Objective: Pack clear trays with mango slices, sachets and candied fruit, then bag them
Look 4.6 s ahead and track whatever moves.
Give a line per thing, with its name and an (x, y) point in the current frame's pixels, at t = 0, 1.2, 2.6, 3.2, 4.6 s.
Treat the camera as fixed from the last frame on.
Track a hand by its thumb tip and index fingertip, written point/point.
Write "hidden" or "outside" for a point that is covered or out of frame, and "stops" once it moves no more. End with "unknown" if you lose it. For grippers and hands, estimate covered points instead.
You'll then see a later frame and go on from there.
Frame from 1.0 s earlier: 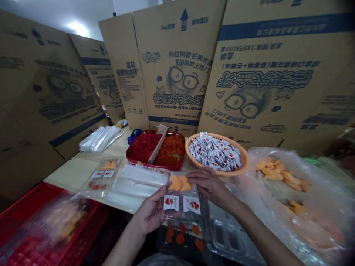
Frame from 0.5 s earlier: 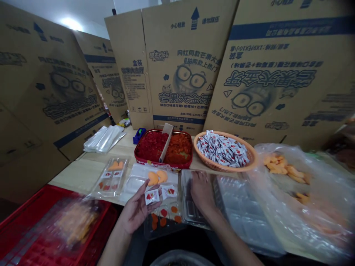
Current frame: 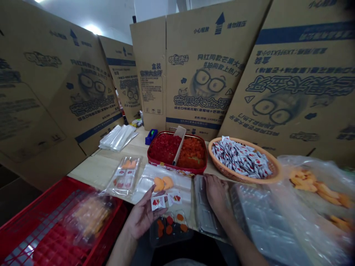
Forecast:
clear compartment tray with mango, sachets and candies: (168, 208) (168, 210) (166, 193) stops
left hand: (153, 192)/(155, 185) (154, 196)/(155, 189) (155, 180)/(147, 173) (208, 198)/(204, 190) (219, 207)/(210, 189)
right hand: (207, 179)/(205, 176) (209, 177)/(207, 175) (210, 172)/(211, 179) (218, 174)/(214, 180) (222, 172)/(217, 177)

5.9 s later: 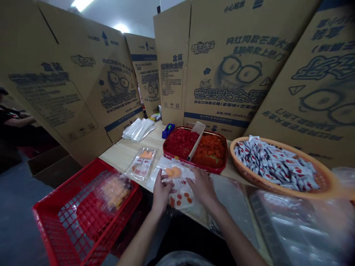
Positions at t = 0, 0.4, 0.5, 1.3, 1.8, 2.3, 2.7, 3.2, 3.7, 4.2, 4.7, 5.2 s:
clear compartment tray with mango, sachets and candies: (177, 187) (176, 187) (175, 188) (212, 184) (237, 188) (241, 178) (238, 171) (229, 155) (229, 155) (232, 154) (215, 157) (205, 171)
orange mango slice: (176, 172) (176, 172) (175, 173) (222, 167) (256, 171) (265, 169) (265, 164) (255, 152) (256, 153) (261, 152) (239, 153) (220, 155)
clear plastic tray lid: (179, 188) (176, 187) (175, 187) (212, 184) (237, 188) (241, 178) (238, 171) (228, 155) (228, 154) (231, 154) (215, 157) (204, 171)
clear plastic packing bag: hidden hidden hidden (176, 183) (179, 184) (188, 179) (186, 194) (190, 191) (190, 192) (191, 191) (187, 196) (188, 218)
left hand: (174, 180)/(162, 168) (167, 184)/(160, 173) (168, 183)/(161, 173) (182, 175)/(185, 169) (180, 177)/(182, 177) (184, 175)/(182, 166) (186, 181)/(184, 177) (188, 188)/(183, 189) (187, 191)/(182, 191) (184, 191)/(180, 191) (179, 185)/(178, 186) (186, 186)/(184, 183)
right hand: (189, 177)/(191, 171) (182, 178)/(184, 176) (181, 178)/(183, 177) (223, 178)/(222, 172) (253, 182)/(252, 174) (257, 178)/(259, 170) (255, 172)/(258, 167) (244, 158)/(245, 151) (243, 159)/(249, 151) (245, 159)/(252, 156) (232, 163)/(235, 156) (218, 166)/(217, 159)

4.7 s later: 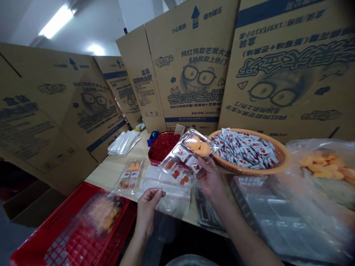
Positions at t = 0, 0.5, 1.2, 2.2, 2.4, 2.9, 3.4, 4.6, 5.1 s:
clear compartment tray with mango, sachets and candies: (186, 157) (180, 171) (172, 200) (174, 218) (174, 217) (175, 219) (175, 219) (131, 175) (134, 174)
orange mango slice: (203, 149) (189, 154) (175, 181) (181, 198) (181, 194) (180, 196) (179, 197) (135, 166) (134, 166)
clear plastic tray lid: (186, 157) (178, 171) (164, 203) (165, 225) (165, 224) (164, 226) (162, 227) (128, 175) hidden
clear plastic packing bag: (169, 199) (170, 220) (167, 211) (169, 218) (169, 215) (170, 218) (170, 215) (131, 176) (134, 176)
left hand: (161, 190)/(161, 191) (165, 190)/(165, 187) (155, 186)/(156, 180) (102, 194)/(109, 191) (91, 208)/(99, 203) (108, 213)/(110, 206) (128, 196)/(136, 190) (124, 165)/(126, 165) (129, 164)/(130, 160)
right hand: (199, 159)/(202, 152) (188, 164)/(188, 158) (168, 174)/(167, 170) (165, 188)/(167, 187) (167, 183)/(169, 183) (165, 186)/(167, 185) (164, 185)/(167, 185) (214, 175)/(215, 173) unknown

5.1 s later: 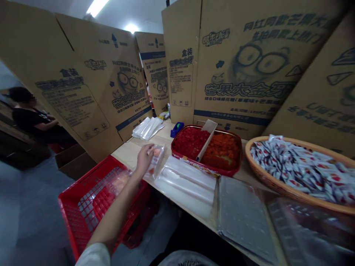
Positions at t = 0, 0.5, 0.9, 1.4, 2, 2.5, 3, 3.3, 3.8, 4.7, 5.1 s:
clear compartment tray: (313, 238) (313, 238) outside outside outside outside outside outside outside (280, 214) (268, 209)
white sachet with red print: hidden hidden hidden hidden hidden hidden hidden hidden hidden (276, 177) (261, 183)
left hand: (154, 151)/(154, 146) outside outside (353, 257)/(327, 226) (346, 244)/(340, 240) (349, 242)/(343, 242) outside/(350, 245) outside/(354, 248) outside/(343, 241) (260, 211)/(244, 186) (253, 209)/(243, 186)

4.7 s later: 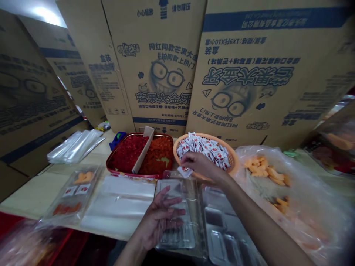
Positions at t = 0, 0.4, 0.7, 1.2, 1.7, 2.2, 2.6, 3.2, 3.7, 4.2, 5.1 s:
clear compartment tray: (177, 211) (171, 211) (167, 205) (156, 197) (145, 194) (126, 190) (120, 191) (110, 190) (101, 186) (88, 181) (99, 173)
white sachet with red print: (185, 171) (174, 181) (177, 198) (167, 189) (155, 186) (136, 182) hidden hidden (107, 181) (97, 174) (104, 168)
white sachet with red print: hidden hidden hidden hidden hidden (183, 140) (109, 190) (98, 191) (90, 190) (81, 184) (93, 175)
left hand: (173, 210)/(168, 187) (169, 211)/(167, 188) (161, 207)/(159, 181) (149, 205)/(148, 180) (138, 206)/(138, 179) (119, 202)/(120, 177) (114, 204)/(115, 179) (103, 207)/(104, 179) (86, 206)/(90, 179) (83, 195)/(81, 176) (96, 184)/(94, 167)
right hand: (183, 163)/(182, 165) (170, 175)/(170, 178) (170, 192)/(170, 196) (195, 165)/(192, 165) unknown

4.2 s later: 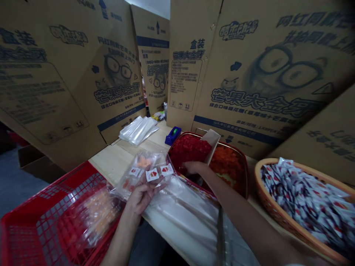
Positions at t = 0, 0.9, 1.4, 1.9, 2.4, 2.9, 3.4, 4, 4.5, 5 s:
clear compartment tray: (158, 174) (167, 169) (170, 170) (173, 172) (177, 173) (174, 173) (176, 174) (177, 176) (173, 175) (173, 184)
white sachet with red print: (166, 170) (173, 165) (175, 166) (180, 168) (182, 168) (180, 167) (180, 169) (179, 170) (179, 171) (179, 179)
white sachet with red print: (152, 174) (162, 169) (163, 170) (167, 171) (169, 171) (168, 171) (169, 171) (170, 172) (166, 173) (166, 181)
red candied fruit piece: hidden (172, 173) (174, 185) (179, 187) (182, 187) (181, 187) (181, 188) (182, 189) (178, 190) (178, 202)
orange candied fruit pieces: hidden hidden hidden hidden (223, 173) (173, 183) (171, 187) (172, 190) (169, 190) (168, 201)
left hand: (155, 188)/(151, 164) (165, 181)/(162, 160) (164, 181)/(162, 162) (170, 182)/(166, 162) (172, 183)/(168, 163) (169, 175)/(169, 166) (169, 175)/(168, 166) (169, 176)/(169, 166) (166, 177)/(168, 169) unknown
right hand: (188, 176)/(184, 172) (171, 172)/(172, 171) (195, 152)/(191, 150) (217, 187)/(215, 181) (220, 175)/(221, 173) (174, 183)/(172, 184) (183, 176)/(183, 175) (179, 172)/(178, 169) (217, 183)/(217, 185) (225, 182)/(221, 182)

